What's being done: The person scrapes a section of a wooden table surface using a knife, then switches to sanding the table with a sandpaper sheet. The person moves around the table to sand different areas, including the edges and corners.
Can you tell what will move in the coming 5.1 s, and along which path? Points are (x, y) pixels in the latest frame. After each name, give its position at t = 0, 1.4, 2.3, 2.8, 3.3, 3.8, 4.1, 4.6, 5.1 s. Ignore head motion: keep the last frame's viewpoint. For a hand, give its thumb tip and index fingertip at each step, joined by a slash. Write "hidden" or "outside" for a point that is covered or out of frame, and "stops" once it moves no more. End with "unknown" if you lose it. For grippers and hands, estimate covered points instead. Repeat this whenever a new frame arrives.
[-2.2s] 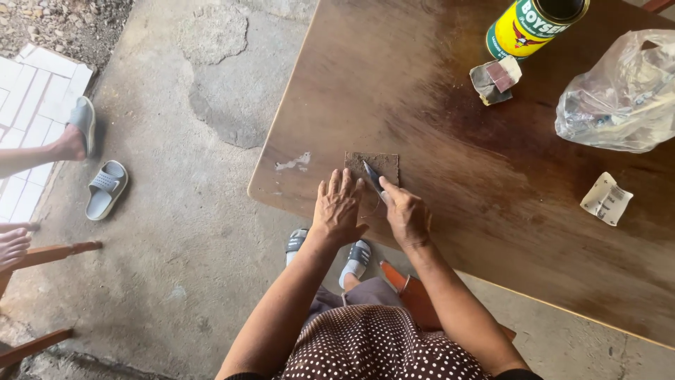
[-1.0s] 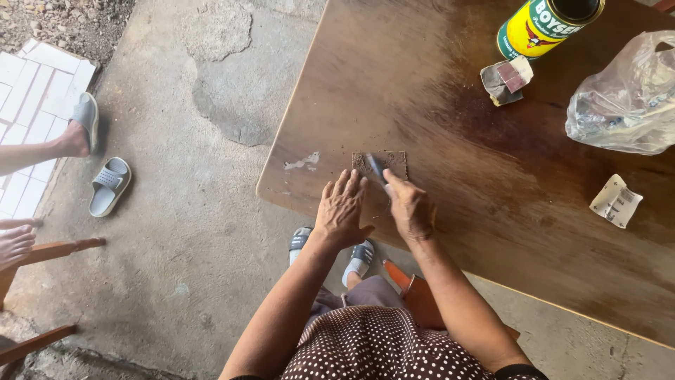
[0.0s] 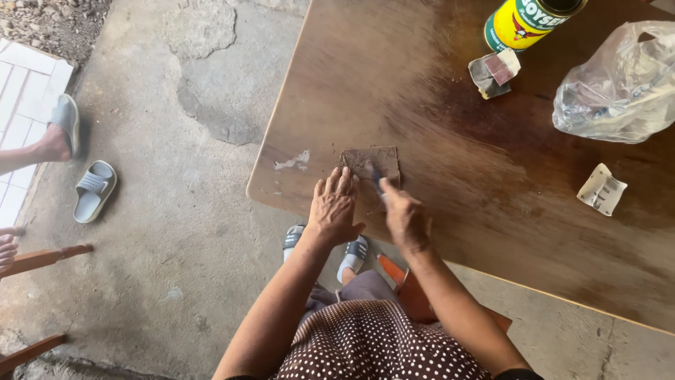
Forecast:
small knife: (378, 180) (384, 172) (377, 177) (377, 171) (383, 167) (380, 164) (394, 173) (399, 189) (387, 202)
torn brown sandpaper sheet: (372, 169) (373, 167) (379, 167) (374, 168) (372, 169) (373, 169) (375, 168) (379, 174) (385, 177)
left hand: (361, 228)/(354, 176) (361, 230)/(356, 176) (362, 231)/(357, 178) (361, 231)/(356, 177) (361, 232)/(356, 178) (361, 232)/(357, 179) (362, 232)/(356, 178) (370, 235)/(364, 184) (364, 237)/(367, 189)
right hand: (390, 194)/(390, 179) (394, 189)/(395, 174) (391, 193)/(393, 177) (386, 188)/(384, 172) (387, 185)/(386, 172) (385, 182)/(384, 167) (393, 191)/(394, 176) (405, 205)/(407, 189) (401, 214)/(402, 201)

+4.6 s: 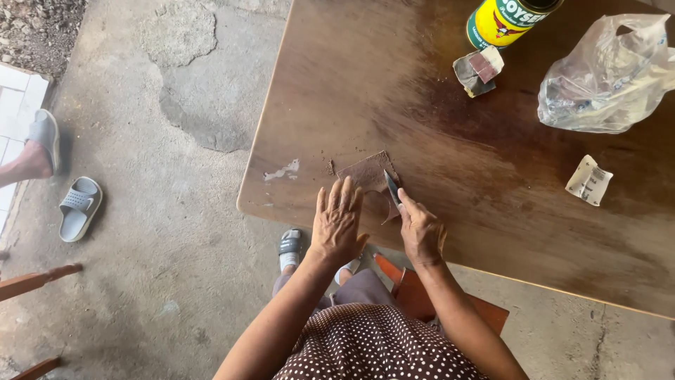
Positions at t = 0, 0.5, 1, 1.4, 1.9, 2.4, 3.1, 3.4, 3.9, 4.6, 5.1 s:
small knife: (393, 190) (383, 204) (392, 208) (397, 201) (398, 198) (389, 194) (386, 175) (381, 178) (383, 177) (398, 185) (385, 188)
torn brown sandpaper sheet: (372, 176) (378, 179) (379, 179) (379, 179) (378, 178) (377, 177) (373, 178) (379, 177) (379, 177) (391, 180) (393, 176)
left hand: (367, 239)/(358, 188) (361, 240)/(361, 192) (361, 241)/(362, 192) (362, 241)/(364, 193) (361, 241)/(364, 192) (363, 239)/(363, 191) (368, 240)/(366, 188) (369, 239)/(366, 187) (371, 237)/(366, 188) (377, 243)/(378, 195) (377, 244)/(381, 195)
right hand: (400, 206)/(401, 189) (397, 215)/(397, 202) (405, 222)/(406, 206) (405, 219)/(406, 207) (403, 217)/(404, 201) (394, 209)/(392, 193) (394, 190)/(394, 175) (390, 191)/(389, 178) (392, 194)/(392, 181) (406, 202)/(408, 185) (400, 204)/(399, 188)

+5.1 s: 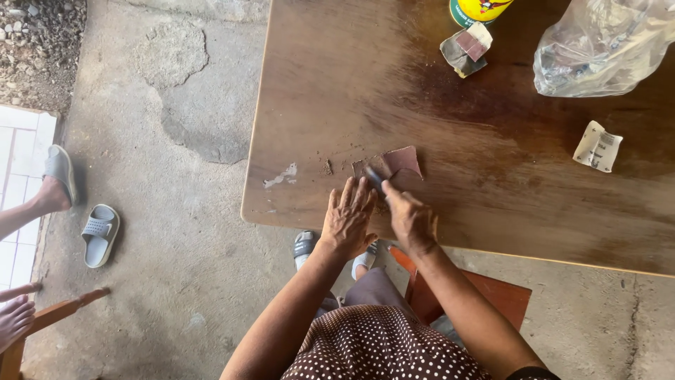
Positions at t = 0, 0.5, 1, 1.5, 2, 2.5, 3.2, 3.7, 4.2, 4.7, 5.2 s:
small knife: (377, 182) (371, 181) (378, 196) (382, 184) (369, 179) (397, 189) (378, 186) (414, 194) (385, 189) (388, 184) (392, 183)
torn brown sandpaper sheet: (383, 169) (382, 168) (380, 168) (377, 166) (377, 163) (369, 166) (382, 175) (373, 176) stops
right hand: (393, 196)/(390, 180) (386, 192)/(383, 178) (392, 200)/(389, 186) (396, 196)/(394, 181) (386, 188)/(382, 173) (408, 204)/(408, 189) (393, 203)/(391, 185) (417, 211)/(419, 196) (400, 204)/(399, 190) (396, 199)/(396, 183) (396, 199)/(396, 183)

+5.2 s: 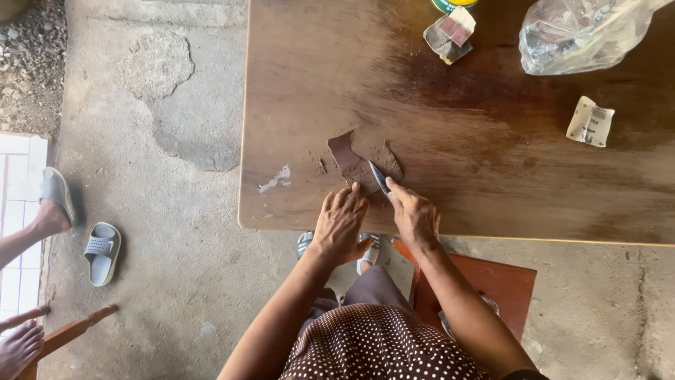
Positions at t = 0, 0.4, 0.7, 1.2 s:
left hand: (370, 241)/(362, 199) (358, 228)/(352, 181) (357, 236)/(348, 183) (355, 236)/(347, 183)

